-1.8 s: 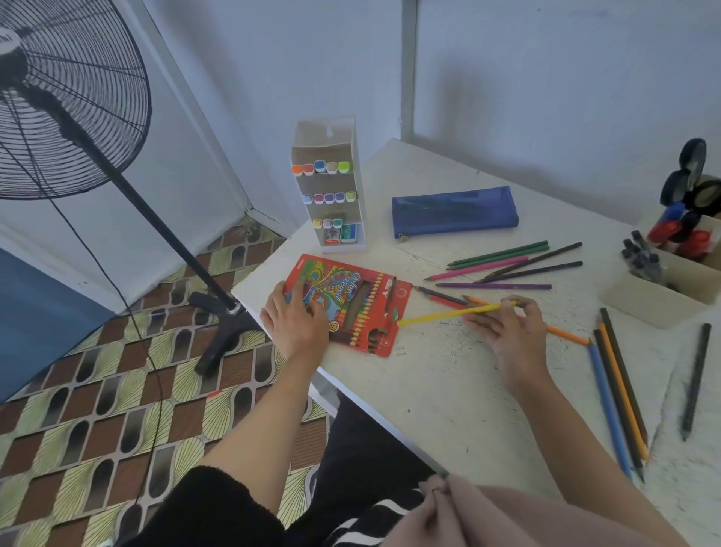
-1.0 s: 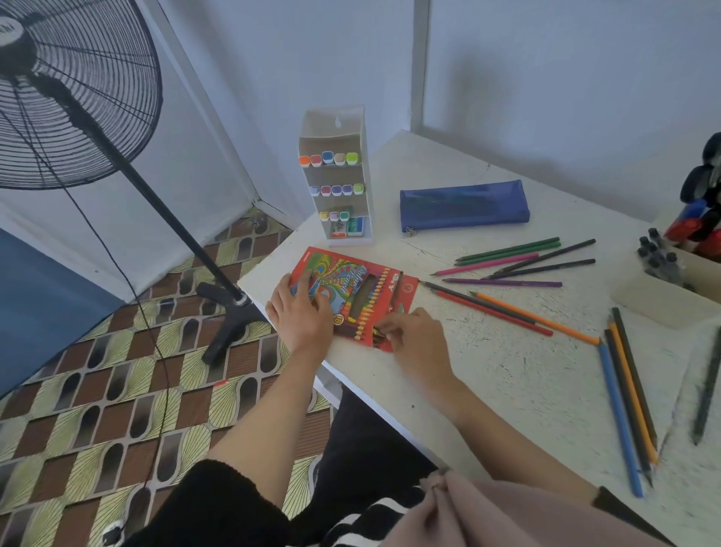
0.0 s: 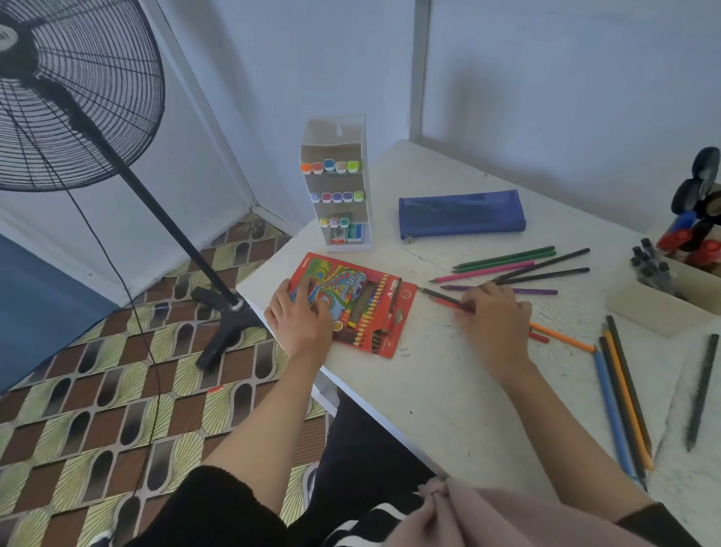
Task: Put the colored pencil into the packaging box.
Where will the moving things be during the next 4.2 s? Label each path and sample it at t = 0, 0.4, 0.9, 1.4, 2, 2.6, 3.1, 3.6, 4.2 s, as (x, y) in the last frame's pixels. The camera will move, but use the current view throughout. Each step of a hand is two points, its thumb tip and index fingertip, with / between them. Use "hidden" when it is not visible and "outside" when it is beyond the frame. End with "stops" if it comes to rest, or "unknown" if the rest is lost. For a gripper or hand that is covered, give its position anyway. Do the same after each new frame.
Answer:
red colored pencil: (484, 318) (471, 287) (459, 315) (397, 334) hidden hidden hidden hidden hidden
gray colored pencil: (460, 303) (460, 303) (460, 303) (460, 303) (472, 307) (447, 281) (479, 322) (457, 329) (442, 328)
right hand: (458, 305)/(463, 299) (462, 288)/(464, 280) (503, 299)/(497, 301) (396, 342)/(396, 326) (440, 305)/(432, 292) (450, 287)/(450, 276) (512, 306)/(528, 289) (504, 309)/(496, 311) (491, 315)/(486, 310)

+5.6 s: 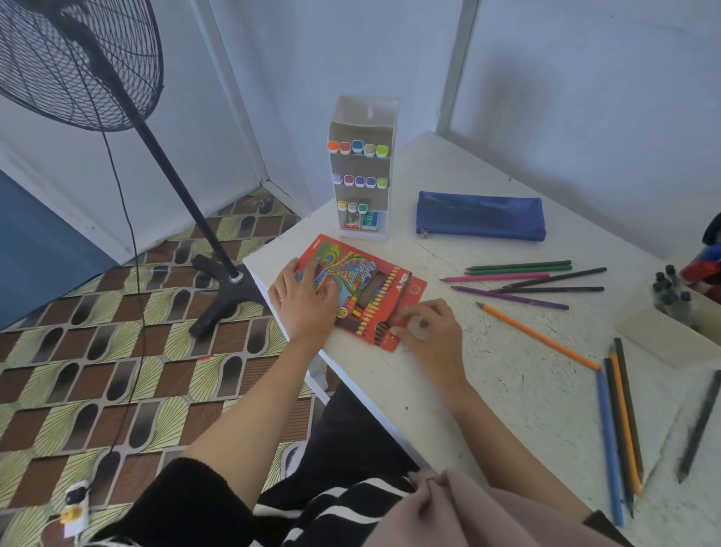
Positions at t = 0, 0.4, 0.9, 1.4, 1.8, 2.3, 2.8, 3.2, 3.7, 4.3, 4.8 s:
orange colored pencil: (539, 336) (539, 336) (539, 336) (539, 336) (539, 336) (539, 336) (539, 335) (527, 313) (519, 312) (474, 311) (426, 309)
left hand: (326, 279)/(314, 259) (326, 279)/(314, 259) (326, 279)/(314, 259) (329, 282)/(314, 261) (346, 285)/(314, 260) (344, 281)/(314, 259) stops
right hand: (393, 329)/(399, 319) (393, 328)/(393, 321) (389, 319)/(387, 311) (386, 321)/(384, 313) (436, 321)/(423, 312) (554, 342)/(546, 327) (544, 347)/(549, 336) (532, 327)/(534, 321) (517, 304)/(518, 296) (521, 309)/(510, 309) (467, 312)/(461, 302)

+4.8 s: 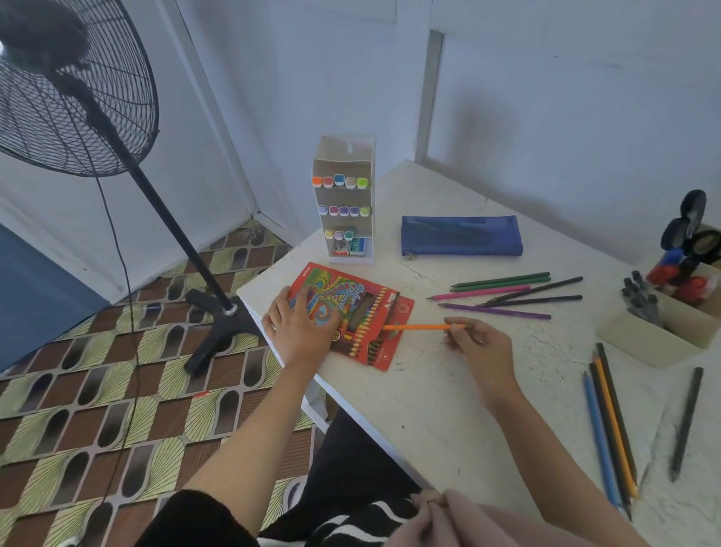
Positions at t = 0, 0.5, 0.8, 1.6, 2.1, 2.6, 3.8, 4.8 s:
orange colored pencil: (415, 327) (405, 329) (387, 339) hidden hidden hidden hidden hidden
purple colored pencil: (495, 310) (495, 310) (495, 310) (495, 310) (494, 311) (474, 321) (393, 336) hidden
right hand: (454, 327)/(448, 318) (431, 336)/(427, 324) (383, 347)/(384, 333) (391, 349)/(383, 332) (465, 312)/(467, 305) (494, 288)/(499, 267) (393, 334)/(391, 325) (482, 310)/(479, 302)

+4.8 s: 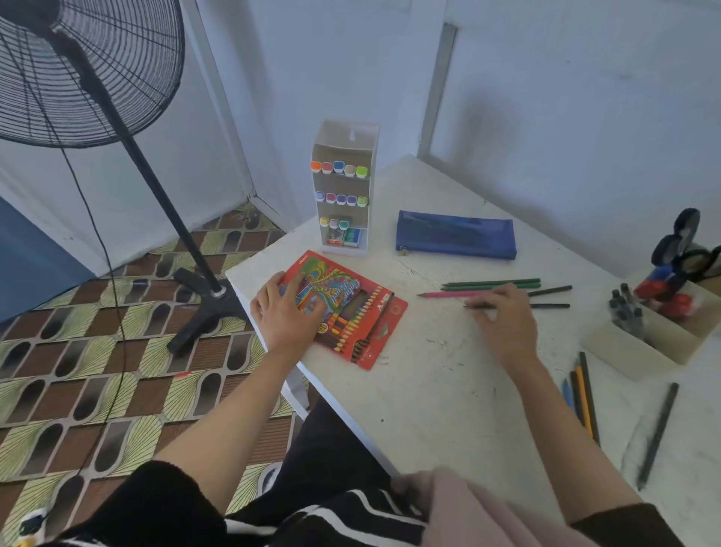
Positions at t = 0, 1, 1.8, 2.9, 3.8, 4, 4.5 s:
dark violet colored pencil: (519, 306) (470, 316) (395, 333) hidden hidden hidden hidden
dark brown colored pencil: (527, 294) (527, 294) (527, 294) (530, 295) (540, 314) (529, 317) (463, 305)
right hand: (471, 311)/(468, 303) (527, 308)/(524, 303) (401, 339)/(396, 332) (501, 317)/(483, 303) (494, 311)/(490, 305) (481, 314)/(482, 307) (504, 303)/(502, 296)

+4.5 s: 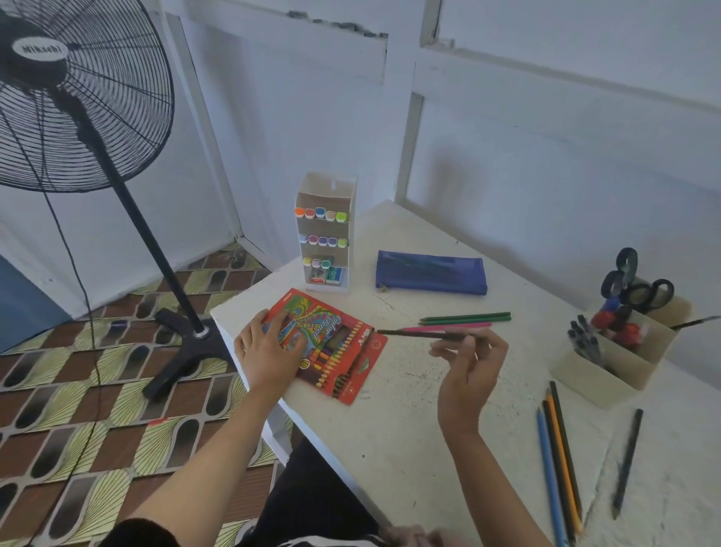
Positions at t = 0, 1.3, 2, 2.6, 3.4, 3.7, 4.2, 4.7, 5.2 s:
dark brown colored pencil: (428, 334) (357, 357) hidden hidden hidden hidden hidden hidden hidden
pink colored pencil: (446, 327) (446, 327) (437, 333) (422, 340) (363, 353) hidden hidden hidden hidden
dark green colored pencil: (465, 317) (465, 317) (465, 317) (465, 317) (465, 317) (465, 317) (462, 318) (432, 304) (386, 344)
right hand: (472, 334)/(470, 328) (367, 360)/(360, 352) (410, 332)/(406, 328) (460, 336)/(463, 332) (368, 358)/(357, 349) (425, 329)/(410, 326) (444, 323)/(438, 320) (456, 299)/(454, 293) (413, 349)/(408, 345)

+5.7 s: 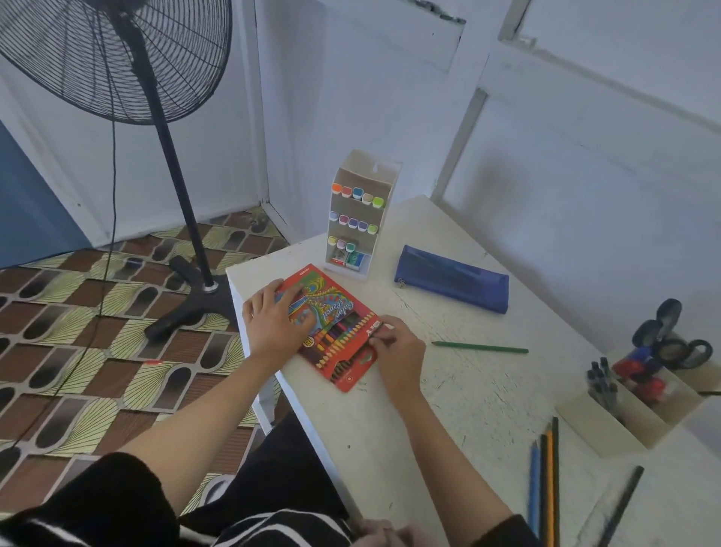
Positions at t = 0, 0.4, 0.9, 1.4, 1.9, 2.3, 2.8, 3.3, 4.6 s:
green colored pencil: (480, 347) (480, 347) (449, 333) (436, 349) (393, 343) (372, 338) hidden hidden hidden
black pencil: (620, 510) (620, 510) (620, 510) (620, 510) (620, 510) (620, 510) (620, 510) (631, 530) (617, 541)
left hand: (308, 310)/(298, 287) (309, 310)/(298, 287) (309, 310)/(298, 287) (307, 309)/(297, 288) (309, 309)/(298, 287) (309, 309)/(297, 286) (316, 310)/(308, 286) (445, 413)/(455, 390) (466, 417)/(493, 412)
right hand: (375, 336)/(376, 319) (439, 345)/(434, 317) (447, 332)/(444, 325) (486, 365)/(493, 361) (398, 347)/(401, 340) (373, 341)/(370, 329) (421, 379)/(404, 366) (610, 537)/(611, 520) outside/(586, 543)

